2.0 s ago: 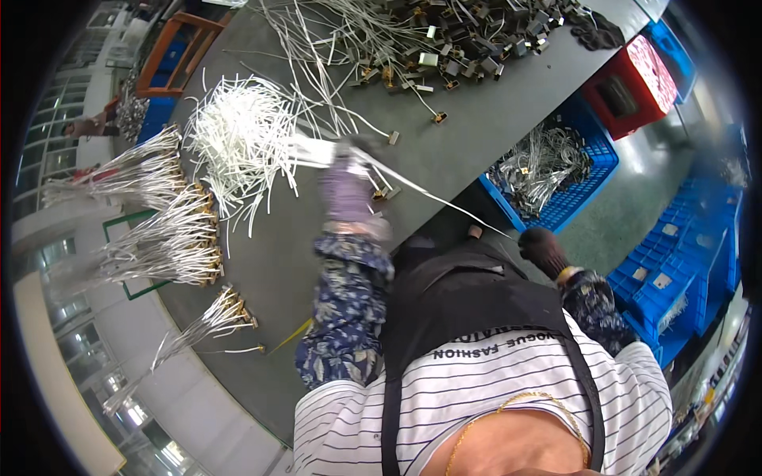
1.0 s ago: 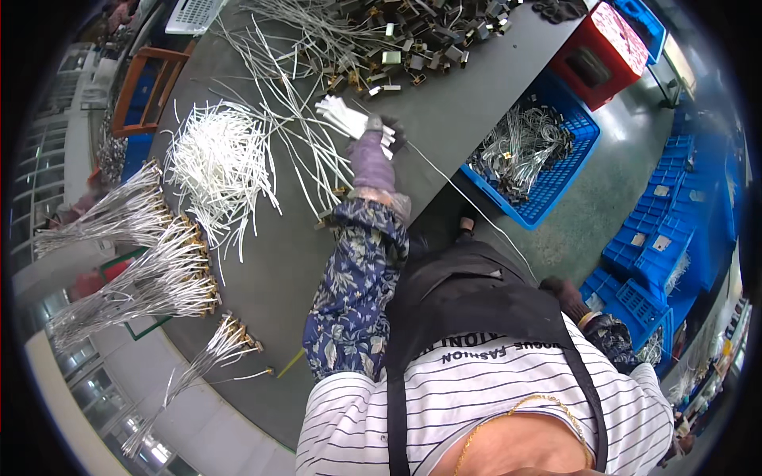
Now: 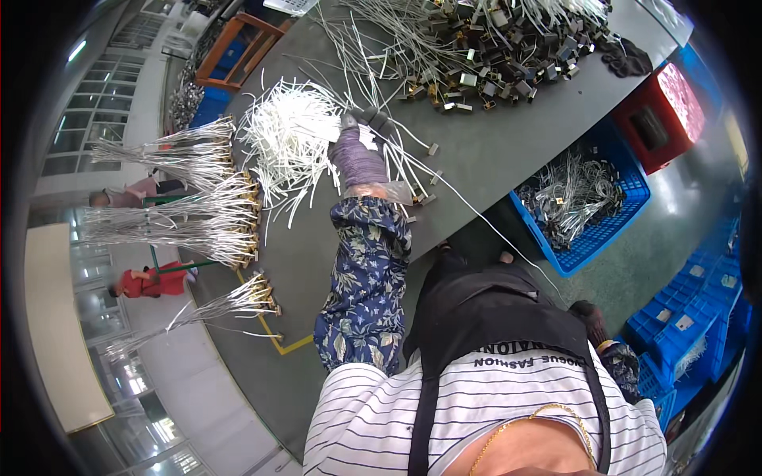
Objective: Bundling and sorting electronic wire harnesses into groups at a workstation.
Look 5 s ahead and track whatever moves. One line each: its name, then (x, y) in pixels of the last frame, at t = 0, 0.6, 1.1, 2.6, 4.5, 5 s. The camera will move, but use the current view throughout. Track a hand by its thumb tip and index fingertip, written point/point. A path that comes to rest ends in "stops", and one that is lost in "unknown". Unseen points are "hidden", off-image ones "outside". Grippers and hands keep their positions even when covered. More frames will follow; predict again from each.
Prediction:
handful of short white sleeves: (343, 131) (368, 146) (390, 151) (462, 173) (394, 97) (343, 126)
grey wire with connector: (452, 190) (445, 186) (390, 136) hidden hidden hidden
grey wire with connector: hidden hidden hidden hidden (491, 196) (451, 192)
left hand: (345, 116)/(356, 112) (401, 145)/(413, 149) (391, 161)/(383, 164) (468, 162)/(476, 165) (416, 94)/(428, 97) (350, 114)/(362, 112)
right hand: (571, 316)/(572, 316) (553, 298)/(554, 298) (440, 194)/(449, 165) (550, 297)/(551, 298) (566, 323)/(564, 326) (559, 310)/(557, 313)

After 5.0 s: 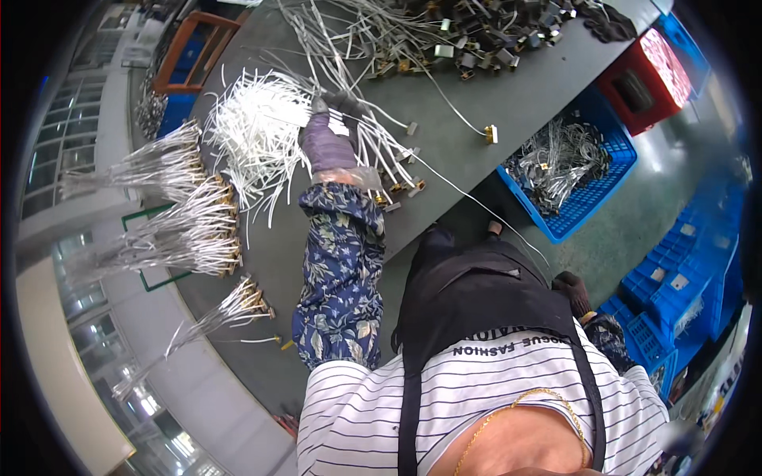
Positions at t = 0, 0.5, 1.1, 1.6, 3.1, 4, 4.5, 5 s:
handful of short white sleeves: (312, 117) (417, 143) (353, 131) (365, 109) (372, 131) (359, 93) (472, 152) (366, 150)
grey wire with connector: (435, 174) (448, 155) hidden hidden hidden hidden hidden hidden
grey wire with connector: (429, 77) (429, 77) (431, 81) (474, 185) hidden hidden hidden hidden
grey wire with connector: hidden hidden hidden hidden (424, 33) (478, 187) (489, 174) (353, 109)
left hand: (318, 103)/(331, 99) (410, 126)/(420, 126) (376, 136)/(378, 144) (390, 98)/(401, 100) (388, 137)/(403, 137) (379, 78)/(389, 75) (487, 147)/(491, 151) (396, 142)/(403, 145)
right hand: (556, 282)/(554, 285) (542, 266)/(541, 269) (482, 145)/(489, 122) (554, 296)/(557, 293) (472, 75)/(474, 59) (564, 306)/(566, 300) (555, 281)/(556, 274) (466, 188)/(469, 178)

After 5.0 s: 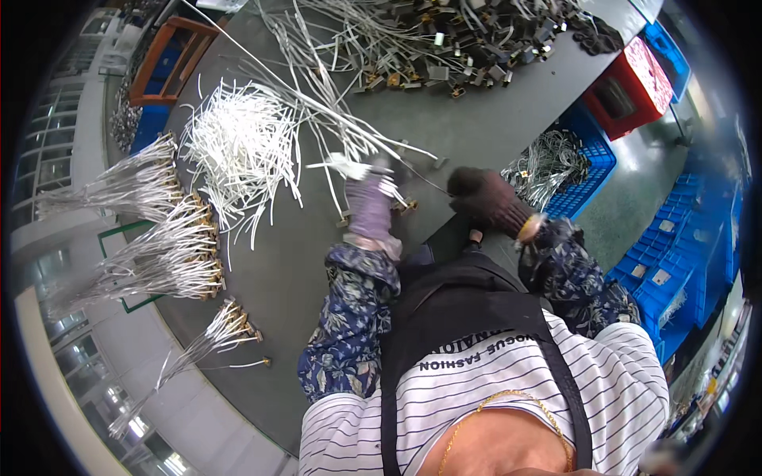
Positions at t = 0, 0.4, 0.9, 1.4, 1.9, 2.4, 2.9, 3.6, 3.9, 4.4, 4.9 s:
handful of short white sleeves: (355, 169) (311, 160) (347, 160) (356, 159) (442, 136) (338, 97) (377, 138) (350, 140) (435, 133) (365, 100) (303, 96)
grey wire with connector: (339, 125) (370, 164) (352, 143) hidden hidden hidden hidden hidden hidden hidden hidden
grey wire with connector: hidden hidden hidden (434, 77) (489, 179) (474, 198) (455, 192) hidden hidden hidden hidden
grey wire with connector: hidden hidden hidden hidden hidden hidden hidden (394, 52) (456, 132) (461, 177) (442, 184)
left hand: (387, 161)/(393, 163) (341, 146)/(353, 146) (353, 158)/(352, 169) (377, 146)/(393, 149) (457, 135)/(467, 141) (363, 88)/(376, 88) (408, 136)/(423, 138) (368, 151)/(375, 152) (453, 137)/(466, 141) (391, 94)/(401, 101) (337, 83)/(341, 82)
right hand: (457, 206)/(458, 195) (480, 247)/(483, 239) (426, 183)/(428, 139) (479, 124)/(473, 120) (548, 278)/(549, 276) (558, 299)/(562, 300) (549, 280)/(553, 282) (430, 123)/(431, 105) (514, 227)/(511, 220) (553, 297)/(554, 299) (555, 288)/(556, 290)

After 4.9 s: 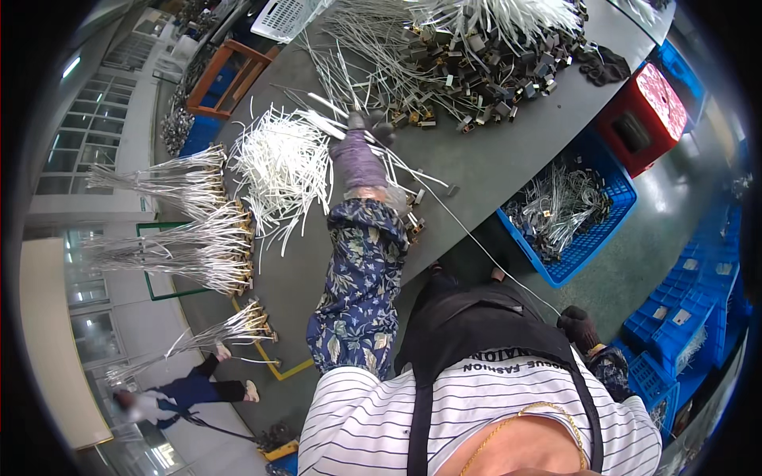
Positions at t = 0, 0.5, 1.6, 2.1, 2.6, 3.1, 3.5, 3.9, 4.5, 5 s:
handful of short white sleeves: (331, 125) (386, 172) (475, 151) (465, 164) (450, 186) (403, 182) (362, 181) (389, 170) (463, 158) (377, 112)
grey wire with connector: (446, 208) (432, 195) hidden hidden hidden hidden hidden hidden hidden hidden
grey wire with connector: hidden hidden (476, 165) (467, 191) (465, 196) (379, 161) hidden hidden hidden hidden
grey wire with connector: hidden hidden hidden hidden hidden hidden hidden (434, 96) (483, 173) (477, 191)
left hand: (357, 116)/(362, 116) (419, 180)/(427, 184) (489, 157)/(496, 160) (384, 118)/(397, 118) (469, 183)/(479, 191) (419, 189)/(425, 194) (373, 187)/(383, 187) (403, 173)/(419, 179) (481, 168)/(490, 174) (397, 115)/(409, 116)
right hand: (561, 319)/(562, 322) (535, 277)/(535, 280) (549, 282)/(553, 279) (571, 312)/(574, 309) (539, 293)/(542, 298) (457, 234)/(457, 212) (436, 122)/(447, 109) (487, 148)/(492, 144) (534, 277)/(539, 275) (567, 318)/(570, 319)

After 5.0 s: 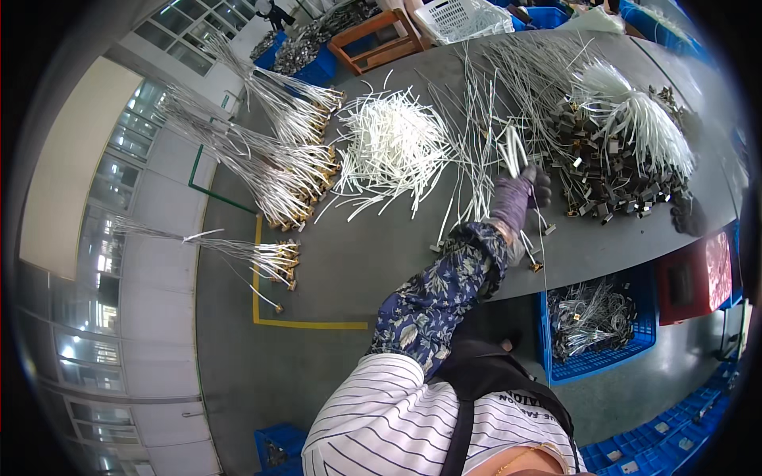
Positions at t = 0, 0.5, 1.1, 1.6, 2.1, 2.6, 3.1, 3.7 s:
handful of short white sleeves: (516, 152) (523, 221) (461, 173) (453, 192) (492, 226) (518, 242) hidden hidden
bundle of sleeved wires with brass connectors: (476, 178) (476, 178) (476, 178) (476, 178) (476, 178) (476, 178) (482, 195) (491, 208)
grey wire with connector: (544, 262) (541, 268) (512, 283) (505, 290) (511, 283) (496, 216) hidden hidden
left hand: (530, 164)/(537, 171) (537, 237)/(544, 243) (478, 171)/(486, 175) (467, 184)/(475, 190) (512, 238)/(515, 244) (507, 243)/(502, 243) (478, 210)/(478, 212) (423, 171)/(423, 173)
right hand: (546, 411)/(547, 413) (542, 408)/(545, 409) (546, 410)/(547, 412) (546, 414)/(547, 417) (542, 405)/(543, 405) (516, 283)/(521, 270) (503, 195)/(512, 176) (497, 250)/(503, 243)

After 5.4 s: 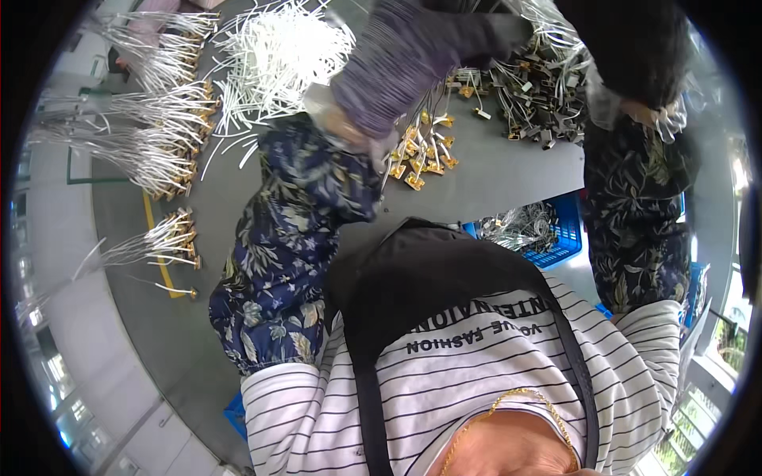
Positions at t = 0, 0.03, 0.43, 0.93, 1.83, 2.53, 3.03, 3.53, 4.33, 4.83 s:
bundle of sleeved wires with brass connectors: (443, 83) (446, 84) (455, 64) (488, 42) (494, 26) (477, 23) (462, 34) (464, 37) (460, 28) (466, 47)
long white tie strip: hidden hidden hidden hidden (501, 85) (522, 62) (388, 38) (419, 31) (461, 38) (459, 49)
left hand: (538, 35)/(530, 31) (543, 33)/(539, 29) (539, 44)/(528, 56) (465, 1)/(493, 30) (466, 32)/(485, 45) (480, 30)/(495, 17) (475, 29)/(495, 54) (449, 22)/(458, 39) (486, 96)/(473, 64) (445, 61)/(444, 31)
right hand: (581, 9)/outside (580, 11)/outside (594, 35)/(589, 12) (523, 179)/(518, 157) (508, 123)/(509, 115) (610, 188)/(609, 180) (569, 123)/(529, 99) (515, 80)/(503, 60) (504, 53)/(489, 22) (496, 70)/(495, 57)

